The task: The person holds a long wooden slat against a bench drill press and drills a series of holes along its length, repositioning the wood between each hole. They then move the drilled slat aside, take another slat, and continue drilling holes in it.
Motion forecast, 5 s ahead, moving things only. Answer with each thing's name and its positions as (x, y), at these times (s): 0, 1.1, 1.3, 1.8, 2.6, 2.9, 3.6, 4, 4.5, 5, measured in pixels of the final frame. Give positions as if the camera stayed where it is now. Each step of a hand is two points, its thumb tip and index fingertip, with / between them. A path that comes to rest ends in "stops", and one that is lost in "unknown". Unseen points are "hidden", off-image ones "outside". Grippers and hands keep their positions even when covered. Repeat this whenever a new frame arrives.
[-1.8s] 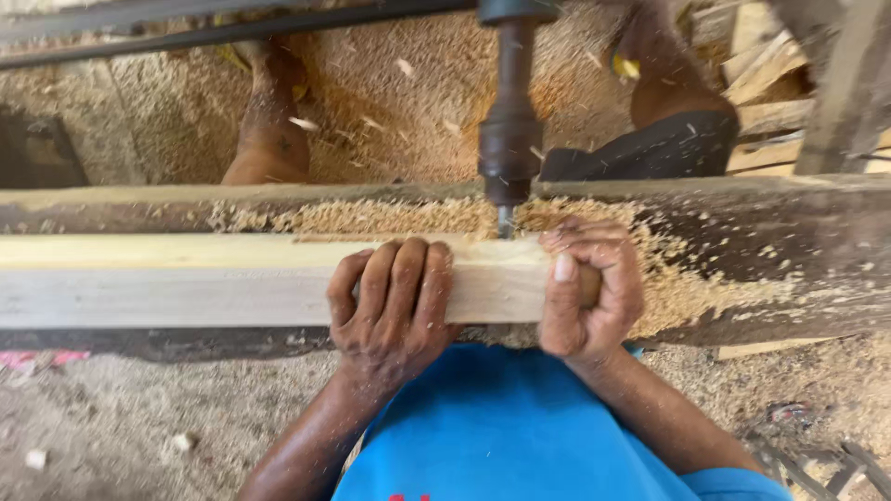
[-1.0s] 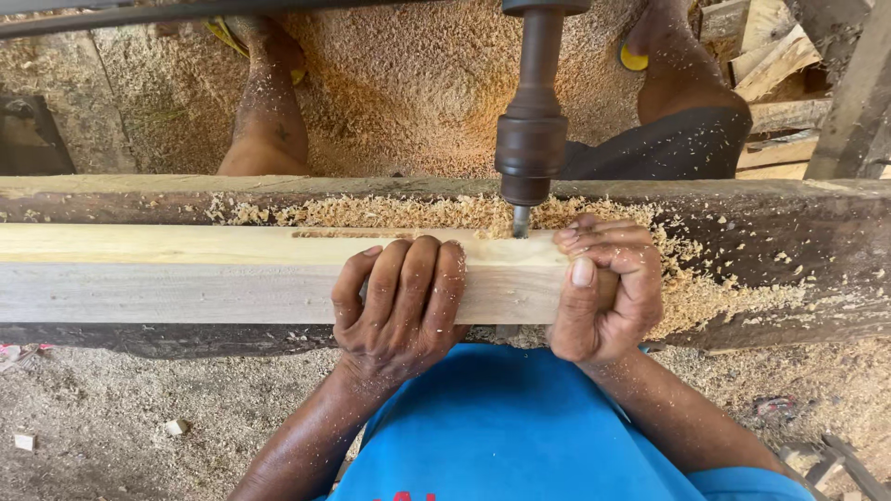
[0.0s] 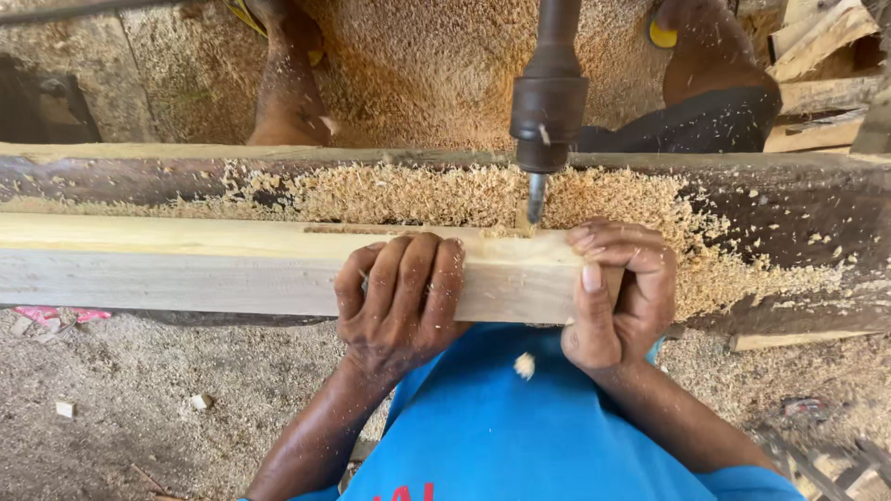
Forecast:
long pale wooden slat with slots: (276, 267) (270, 258) (267, 255) (278, 235) (269, 243) (257, 254) (257, 245) (259, 235) (247, 261) (254, 256)
left hand: (482, 275)/(449, 242) (471, 259)/(441, 227) (467, 257)/(442, 223) (470, 239)/(452, 204) (463, 250)/(445, 215) (460, 258)/(432, 226) (449, 247)/(438, 213) (459, 232)/(438, 193) (472, 282)/(422, 235) (466, 265)/(446, 229)
right hand: (595, 265)/(596, 255) (596, 246)/(591, 243) (594, 244)/(590, 242) (609, 217)/(609, 217) (604, 229)/(600, 230) (577, 242)/(577, 241) (586, 229)/(587, 230) (591, 208)/(595, 209) (589, 261)/(583, 254) (595, 248)/(586, 247)

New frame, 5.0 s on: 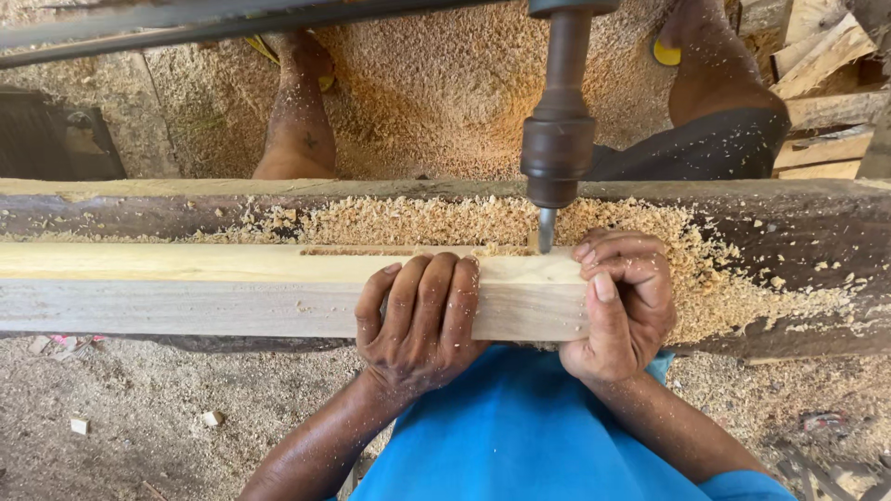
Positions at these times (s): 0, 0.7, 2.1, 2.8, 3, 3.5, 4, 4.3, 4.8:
long pale wooden slat with slots: (278, 291) (277, 287) (272, 291) (286, 288) (287, 289) (286, 285) (286, 277) (289, 268) (293, 294)
left hand: (481, 294)/(461, 260) (488, 287)/(463, 253) (471, 298)/(439, 264) (482, 298)/(473, 264) (486, 296)/(472, 262) (503, 295)/(471, 257) (505, 284)/(477, 241) (501, 267)/(481, 228) (493, 292)/(478, 261)
right hand: (608, 280)/(599, 278) (606, 269)/(597, 272) (608, 290)/(602, 283) (602, 282)/(597, 284) (602, 282)/(600, 281) (603, 275)/(596, 276) (610, 259)/(606, 260) (618, 233)/(605, 238) (589, 290)/(594, 275)

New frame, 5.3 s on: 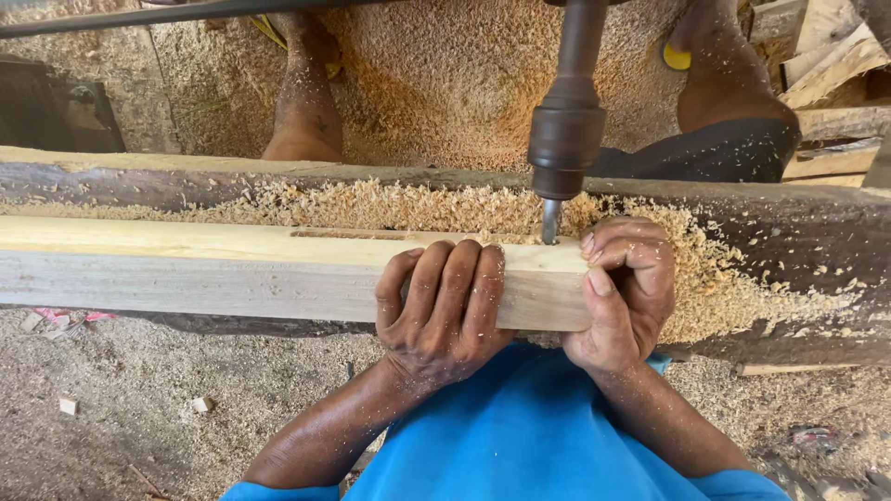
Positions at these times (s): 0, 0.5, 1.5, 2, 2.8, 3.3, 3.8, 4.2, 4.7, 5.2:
long pale wooden slat with slots: (285, 274) (289, 269) (275, 262) (256, 263) (321, 266) (292, 262) (283, 250) (331, 258) (249, 245) (315, 243)
left hand: (493, 285)/(486, 246) (499, 276)/(489, 237) (483, 265)/(420, 214) (406, 257)/(380, 218) (477, 272)/(463, 233) (432, 257)/(412, 218) (473, 273)/(410, 208) (539, 291)/(472, 221) (442, 264)/(379, 194) (504, 254)/(460, 200)
right hand: (600, 275)/(604, 265) (603, 259)/(607, 253) (607, 254)/(602, 246) (562, 277)/(577, 256) (669, 270)/(663, 263) (634, 246)/(616, 261) (623, 228)/(623, 250) (674, 241)/(677, 262) (569, 207)/(593, 242) (658, 208)/(673, 246)

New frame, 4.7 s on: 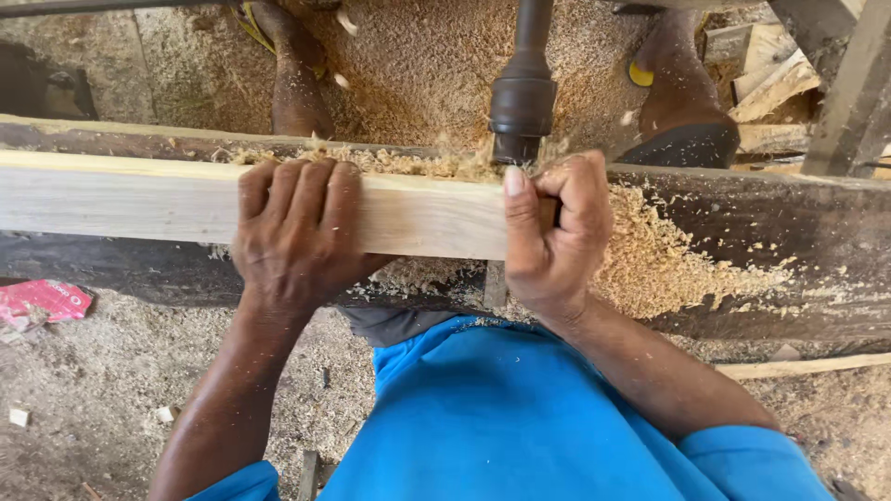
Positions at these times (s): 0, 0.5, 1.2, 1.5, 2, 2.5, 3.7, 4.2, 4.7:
long pale wooden slat with slots: (223, 203) (289, 208) (286, 211) (205, 198) (286, 207) (300, 207) (311, 206) (303, 204) (261, 198)
left hand: (413, 239)/(354, 166) (471, 224)/(430, 171) (454, 219)/(437, 177) (408, 231)/(349, 172) (458, 220)/(427, 170) (495, 228)/(450, 179) (507, 238)/(460, 175) (502, 232)/(450, 172) (488, 244)/(424, 161)
right hand: (530, 176)/(552, 211) (610, 180)/(626, 217) (615, 181)/(627, 218) (517, 181)/(540, 216) (596, 173)/(614, 215) (622, 173)/(641, 213) (616, 166)/(635, 200) (610, 172)/(630, 203) (575, 179)/(588, 197)

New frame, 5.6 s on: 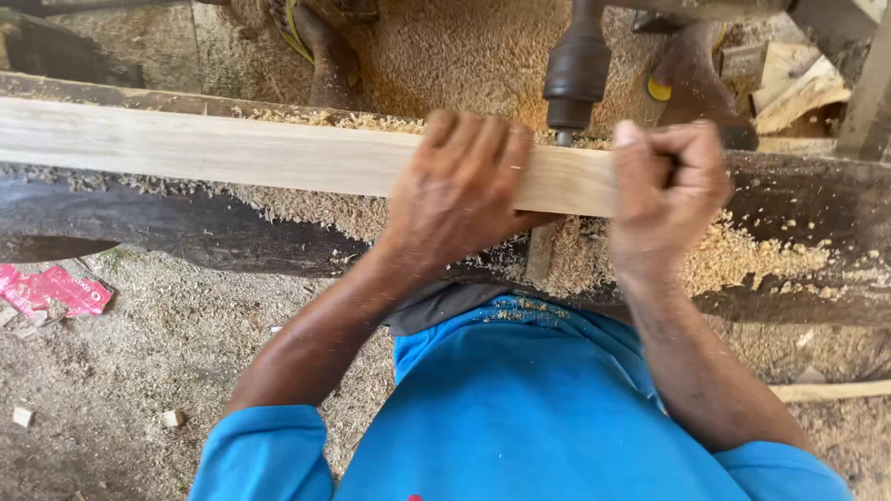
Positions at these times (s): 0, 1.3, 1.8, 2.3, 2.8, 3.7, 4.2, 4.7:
long pale wooden slat with slots: (317, 159) (255, 189) (284, 196) (231, 199) (127, 191) (622, 345) outside outside
left hand: (557, 221)/(508, 123) (504, 264)/(471, 212) (500, 298)/(444, 246) (486, 275)/(472, 233) (145, 236)/(46, 195) (414, 478)/(523, 295) outside outside
right hand: (628, 126)/(643, 167) (501, 282)/(478, 217) (489, 255)/(474, 209) (446, 327)/(361, 248) (198, 243)/(166, 137) (802, 494)/(794, 376) outside outside

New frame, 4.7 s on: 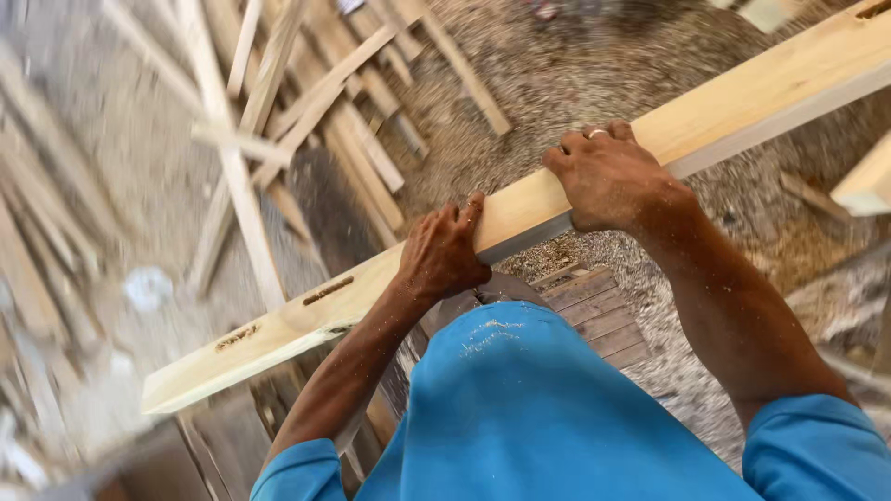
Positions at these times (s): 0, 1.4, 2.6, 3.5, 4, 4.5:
long pale wooden slat with slots: (571, 195) outside outside stops
plain pale wooden slat: (869, 181) (869, 181) (847, 135) (751, 169) (745, 168) (763, 137)
left hand: (478, 268)/(475, 188) outside outside outside outside (850, 154)/(861, 169)
right hand: (581, 218)/(558, 163) (880, 12)/outside outside outside (840, 163)/(875, 171) (860, 131)/outside

